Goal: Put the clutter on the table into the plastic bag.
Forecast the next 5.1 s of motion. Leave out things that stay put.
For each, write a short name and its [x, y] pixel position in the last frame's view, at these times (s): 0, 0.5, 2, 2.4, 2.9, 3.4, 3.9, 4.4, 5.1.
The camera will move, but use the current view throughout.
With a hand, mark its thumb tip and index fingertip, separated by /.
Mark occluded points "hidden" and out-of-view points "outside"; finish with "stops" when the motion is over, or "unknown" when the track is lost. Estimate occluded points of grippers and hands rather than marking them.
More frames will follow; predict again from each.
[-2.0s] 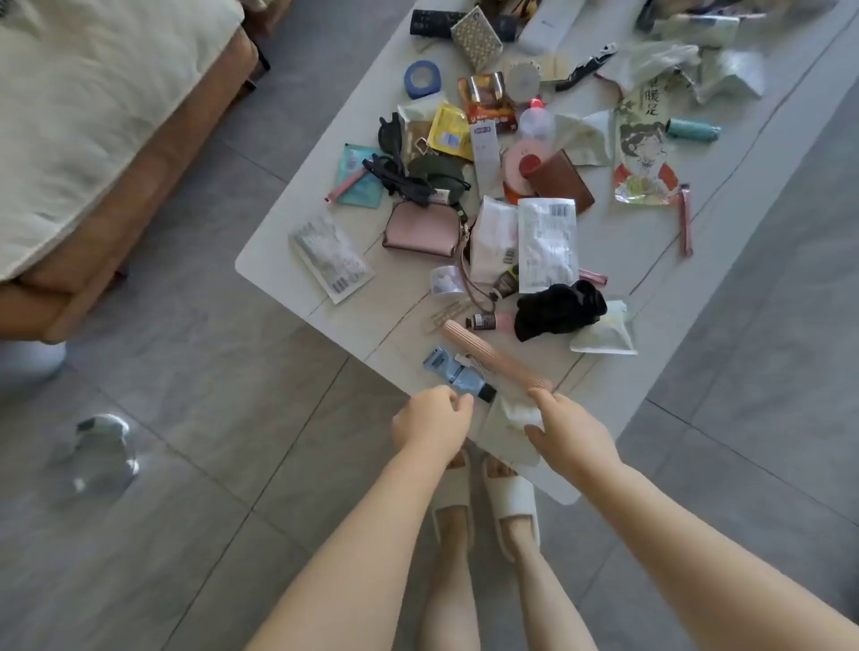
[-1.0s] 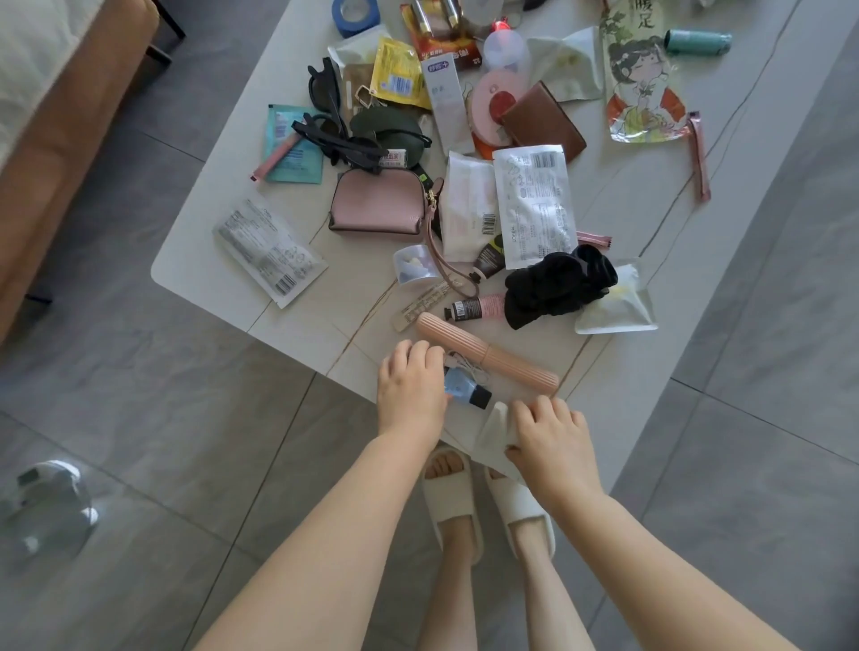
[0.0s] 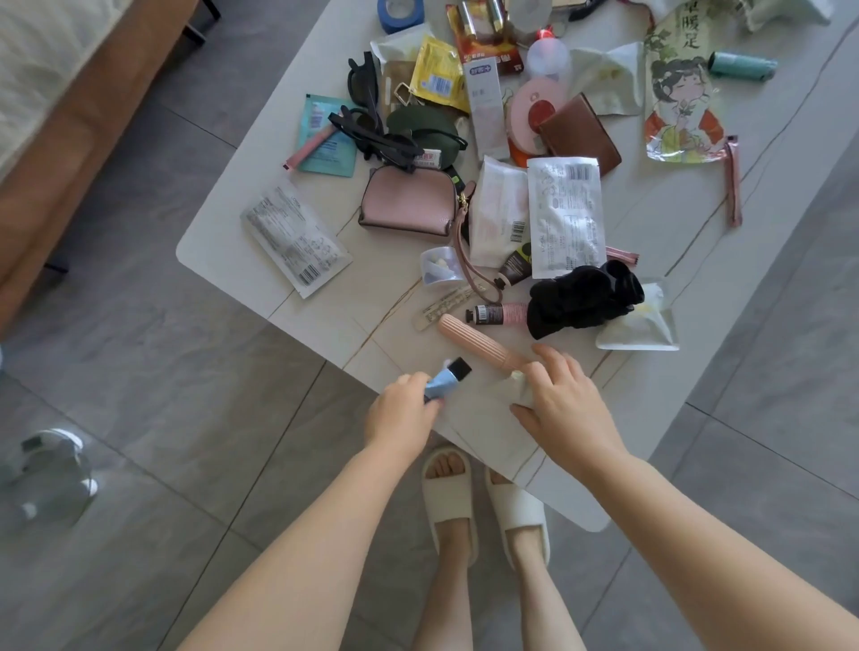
light blue tube with black cap: [442, 383] [398, 373] hidden hidden hidden hidden hidden hidden hidden
pale green soft packet: [518, 391] [490, 370] hidden hidden hidden hidden hidden hidden outside
left hand: [437, 390]/[429, 386] [413, 376]/[416, 373] unknown
right hand: [516, 406]/[528, 374] [487, 384]/[510, 355] unknown

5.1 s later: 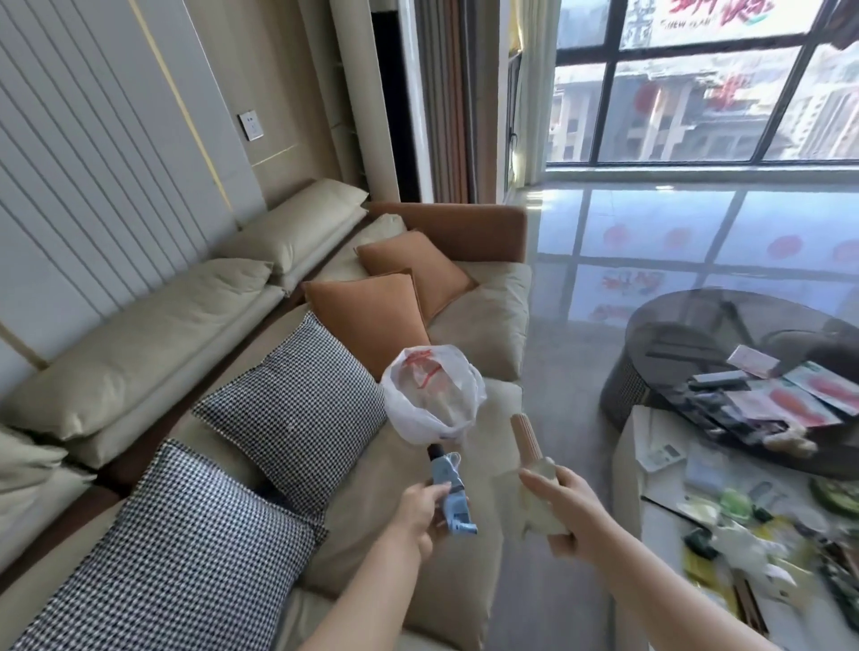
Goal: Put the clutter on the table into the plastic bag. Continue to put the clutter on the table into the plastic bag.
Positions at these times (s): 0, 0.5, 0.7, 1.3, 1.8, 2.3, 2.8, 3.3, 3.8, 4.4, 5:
light blue tube with black cap: [450, 489] [448, 401] [445, 386] [430, 385] [417, 401] [423, 414] stops
pink ribbed toothbrush case: [534, 459] [508, 375] [499, 348] [466, 354] [443, 377] [440, 385] [448, 392] stops
pale green soft packet: [530, 502] [507, 410] [502, 383] [471, 384] [446, 405] [437, 409] stops
left hand: [450, 489]/[459, 486] [449, 397]/[455, 390] [452, 375]/[453, 370] [434, 368]/[433, 368] [415, 387]/[420, 386] [418, 398]/[415, 398] [450, 373]/[450, 373] [535, 386]/[533, 390] [643, 436]/[639, 441] [695, 498]/[691, 497] [697, 504]/[697, 503]
right hand: [518, 475]/[523, 478] [500, 381]/[504, 386] [495, 354]/[497, 357] [459, 352]/[464, 356] [434, 374]/[440, 378] [436, 383]/[442, 381] [462, 373]/[464, 373] [551, 383]/[553, 389] [677, 455]/[676, 459] [747, 538]/[761, 525] [756, 546]/[756, 544]

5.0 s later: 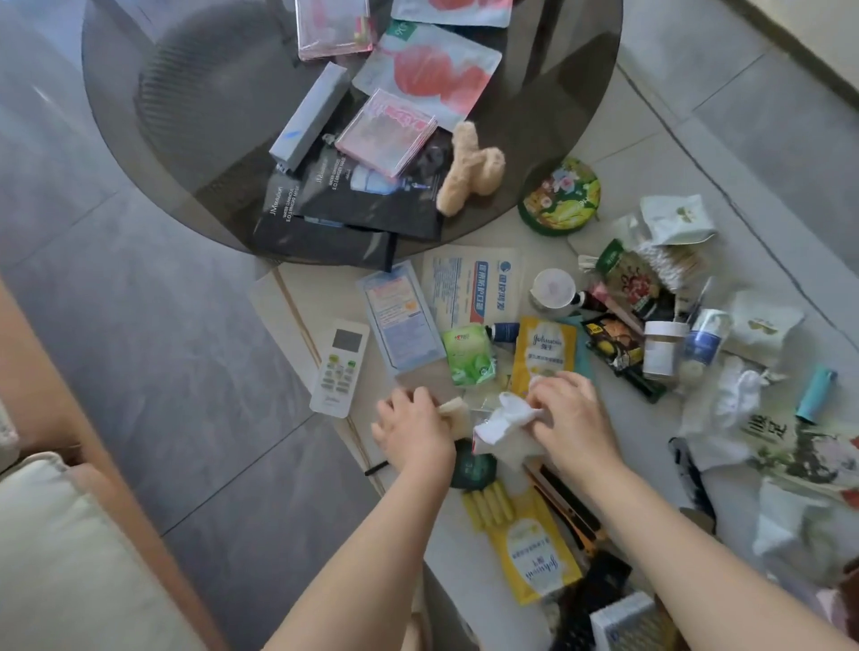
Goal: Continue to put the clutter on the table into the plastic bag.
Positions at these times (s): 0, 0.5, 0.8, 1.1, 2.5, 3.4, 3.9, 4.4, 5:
cream square packet: [454, 411] [479, 362] [473, 363] [488, 367] outside hidden hidden hidden hidden
bright green packet: [470, 354] [470, 354] [465, 333] [466, 339] outside outside outside stops
white glove: [507, 417] [537, 367] [528, 366] [545, 357] outside outside stops
yellow wipes pack: [545, 353] [550, 330] [550, 335] [536, 327] outside outside stops
left hand: [432, 410]/[431, 399] [470, 348]/[458, 353] [471, 356]/[450, 360] [490, 361]/[469, 360] outside outside outside outside [468, 591]/[459, 563]
right hand: [530, 414]/[527, 410] [548, 363]/[560, 355] [536, 358]/[580, 345] [564, 348]/[570, 338] outside outside outside outside/[214, 604] [626, 530]/[616, 508]

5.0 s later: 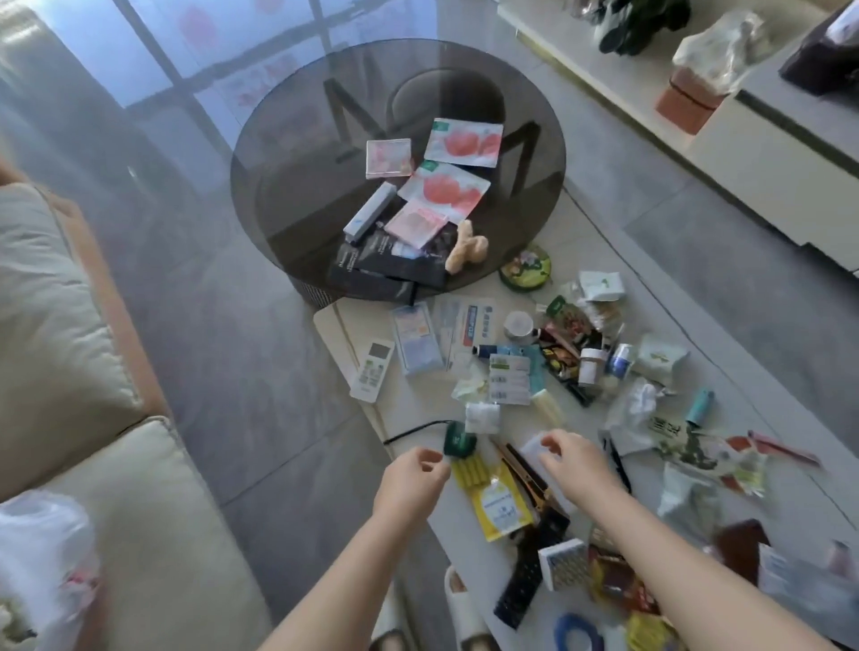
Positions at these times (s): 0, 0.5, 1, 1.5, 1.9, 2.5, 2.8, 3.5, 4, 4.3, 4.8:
clear packet of white gauze: [482, 417] [482, 417] [483, 413] [474, 379] [474, 394] [466, 392] [426, 388] [141, 528] outside outside hidden
pale green soft packet: [470, 388] [470, 388] [470, 388] [470, 388] [473, 383] [467, 384] [430, 375] [185, 486] outside outside outside
pale yellow tissue pack: [548, 408] [548, 408] [544, 402] [515, 387] [508, 384] [507, 395] [493, 391] [221, 500] outside outside outside
white medicine box with barcodes: [509, 378] [509, 378] [509, 378] [509, 378] [507, 366] [512, 371] [493, 360] [252, 435] [7, 546] outside outside
left hand: [448, 461]/[444, 457] [472, 413]/[447, 396] [482, 414]/[456, 393] [476, 387]/[464, 380] [478, 394]/[449, 380] [469, 397]/[450, 386] [433, 392]/[404, 379] [156, 531]/[143, 530] outside outside outside
right hand: [541, 445]/[540, 440] [544, 419]/[556, 399] [549, 412]/[552, 391] [514, 382]/[521, 378] [504, 378]/[517, 371] [504, 389]/[522, 362] [486, 386]/[501, 353] [226, 491]/[238, 455] outside outside outside

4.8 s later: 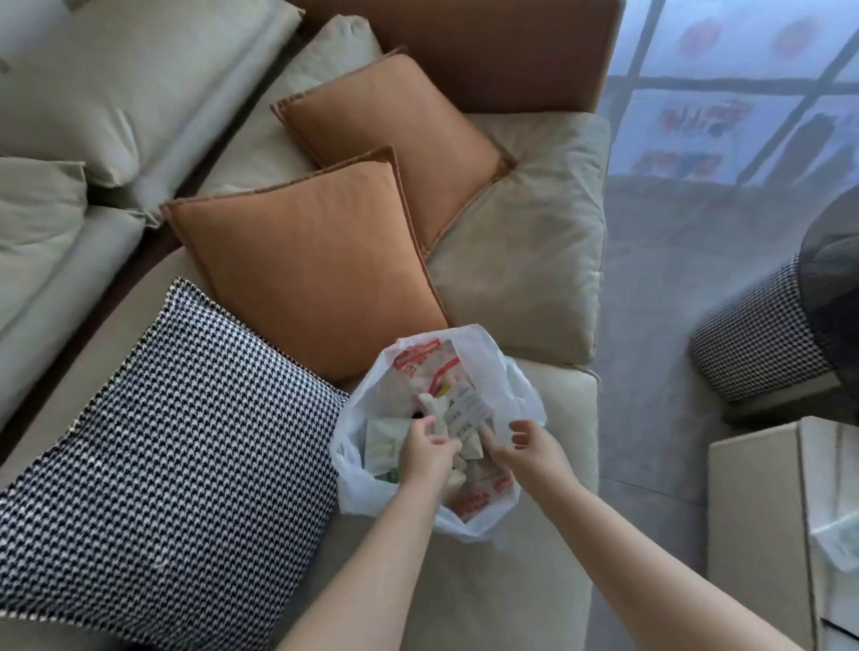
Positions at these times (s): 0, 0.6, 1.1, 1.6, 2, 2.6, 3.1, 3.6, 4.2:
pale yellow tissue pack: [490, 475] [495, 509] hidden hidden hidden hidden hidden hidden hidden
left hand: [457, 440]/[439, 416] [713, 558]/[689, 535] outside outside outside outside outside outside outside
right hand: [493, 445]/[508, 422] [750, 585]/[737, 560] outside outside outside outside outside outside outside

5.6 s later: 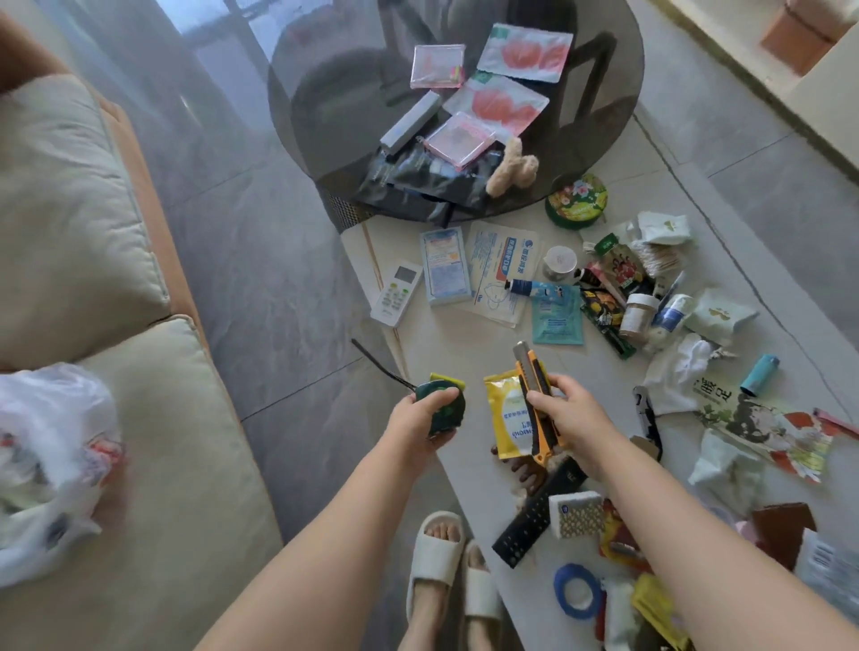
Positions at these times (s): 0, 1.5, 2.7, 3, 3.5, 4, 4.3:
round green tape measure: [440, 407] outside [8, 501] [8, 501] hidden hidden hidden
yellow battery pack: [447, 381] hidden outside outside hidden hidden hidden
orange and black utility knife: [536, 401] [29, 442] [28, 477] [28, 477] [28, 477] hidden hidden
yellow wipes pack: [513, 415] outside [23, 462] [23, 462] hidden hidden hidden
left hand: [456, 392]/[443, 392] outside [182, 419]/[193, 414] [360, 434]/[359, 434] [539, 474]/[533, 472] [521, 448]/[526, 431] [523, 458]/[523, 436]
right hand: [528, 393]/[531, 376] outside [210, 409]/[234, 389] [396, 422]/[414, 403] [605, 460]/[606, 441] [590, 441]/[605, 414] [571, 437]/[599, 411]

